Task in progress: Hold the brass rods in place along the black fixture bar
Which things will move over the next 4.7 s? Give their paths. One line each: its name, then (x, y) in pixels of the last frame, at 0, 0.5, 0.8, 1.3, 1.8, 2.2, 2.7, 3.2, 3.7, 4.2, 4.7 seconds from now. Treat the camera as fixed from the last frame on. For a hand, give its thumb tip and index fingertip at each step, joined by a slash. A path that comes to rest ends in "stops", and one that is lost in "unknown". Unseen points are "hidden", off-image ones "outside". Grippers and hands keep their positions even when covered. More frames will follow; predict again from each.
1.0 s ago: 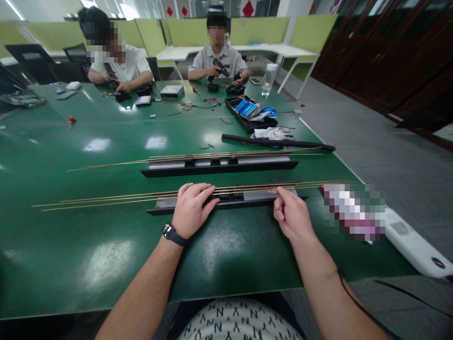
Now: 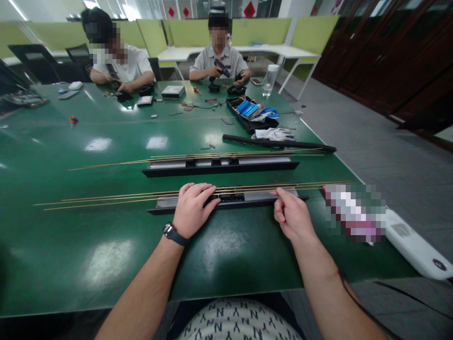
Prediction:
right hand: (278, 187)/(273, 192) (269, 189)/(264, 194) (271, 187)/(266, 193) stops

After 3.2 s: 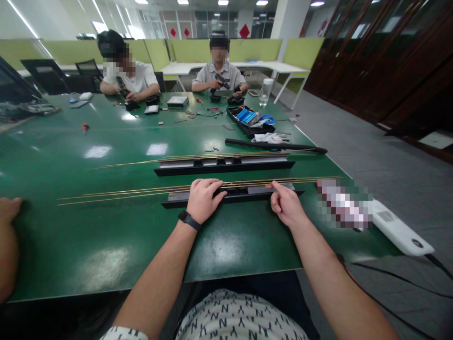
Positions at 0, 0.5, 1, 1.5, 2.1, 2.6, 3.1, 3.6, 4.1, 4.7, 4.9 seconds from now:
thin brass rod: (165, 194) (168, 193) (166, 193) (168, 194) (167, 194) (178, 194) (170, 193) (167, 194) (175, 193) (170, 193) (166, 193)
right hand: (273, 182)/(268, 187) (272, 183)/(267, 186) (272, 182)/(267, 187) (273, 182)/(268, 187) (273, 182)/(269, 187) (286, 181)/(284, 185) (276, 182)/(273, 186) (273, 181)/(270, 187) (281, 181)/(280, 185) (277, 181)/(274, 186) (273, 182)/(270, 187)

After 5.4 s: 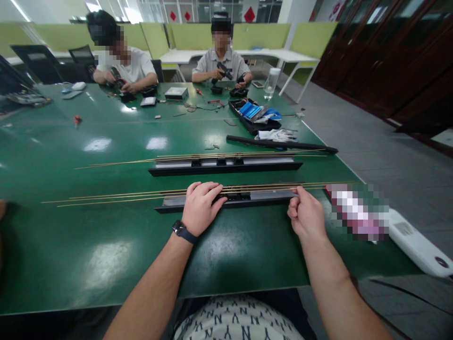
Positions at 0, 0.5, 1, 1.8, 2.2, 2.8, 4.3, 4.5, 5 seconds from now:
thin brass rod: (176, 196) (157, 199) (157, 198) (173, 198) (153, 199) (149, 199) (167, 198) (160, 198) (160, 198)
right hand: (297, 185)/(294, 191) (276, 187)/(271, 192) (276, 188)/(271, 192) (296, 184)/(293, 191) (275, 187)/(270, 193) (275, 187)/(270, 192) (289, 185)/(284, 190) (283, 185)/(279, 190) (283, 186)/(279, 191)

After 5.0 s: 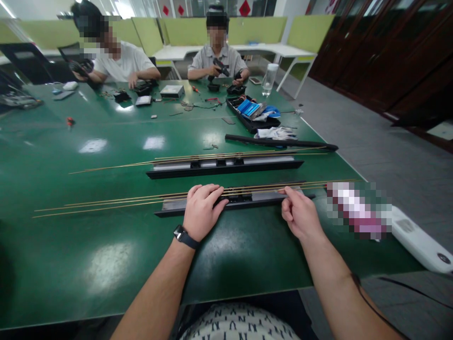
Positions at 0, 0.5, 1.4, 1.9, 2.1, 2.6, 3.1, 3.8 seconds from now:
thin brass rod: (159, 202) (159, 203) (162, 202) (163, 202) (161, 203) (162, 202) (159, 203) (168, 202)

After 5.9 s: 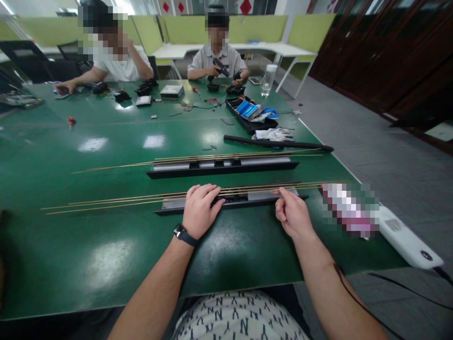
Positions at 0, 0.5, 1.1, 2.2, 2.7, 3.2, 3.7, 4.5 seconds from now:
thin brass rod: (163, 201) (157, 202) (172, 201) (150, 203) (151, 203) (170, 200) (169, 200) (149, 202)
right hand: (278, 187)/(274, 192) (278, 188)/(274, 192) (293, 185)/(289, 191) (271, 189)/(266, 193) (274, 189)/(270, 192) (295, 185)/(292, 191) (293, 185)/(290, 191) (272, 188)/(268, 193)

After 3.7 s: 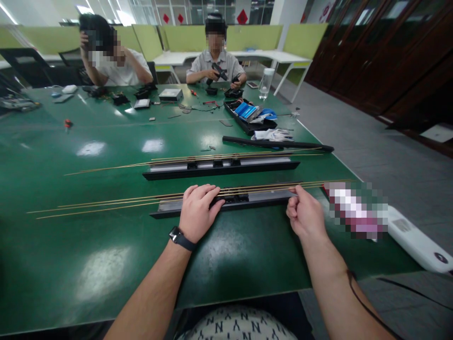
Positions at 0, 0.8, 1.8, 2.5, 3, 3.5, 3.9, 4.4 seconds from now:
thin brass rod: (166, 202) (144, 204) (168, 202) (147, 204) (147, 204) (167, 201) (167, 202) (153, 203)
right hand: (295, 184)/(292, 190) (274, 188)/(269, 193) (300, 184)/(296, 190) (276, 188)/(271, 193) (277, 189)/(273, 192) (297, 185)/(295, 190) (298, 184)/(296, 190) (282, 187)/(279, 191)

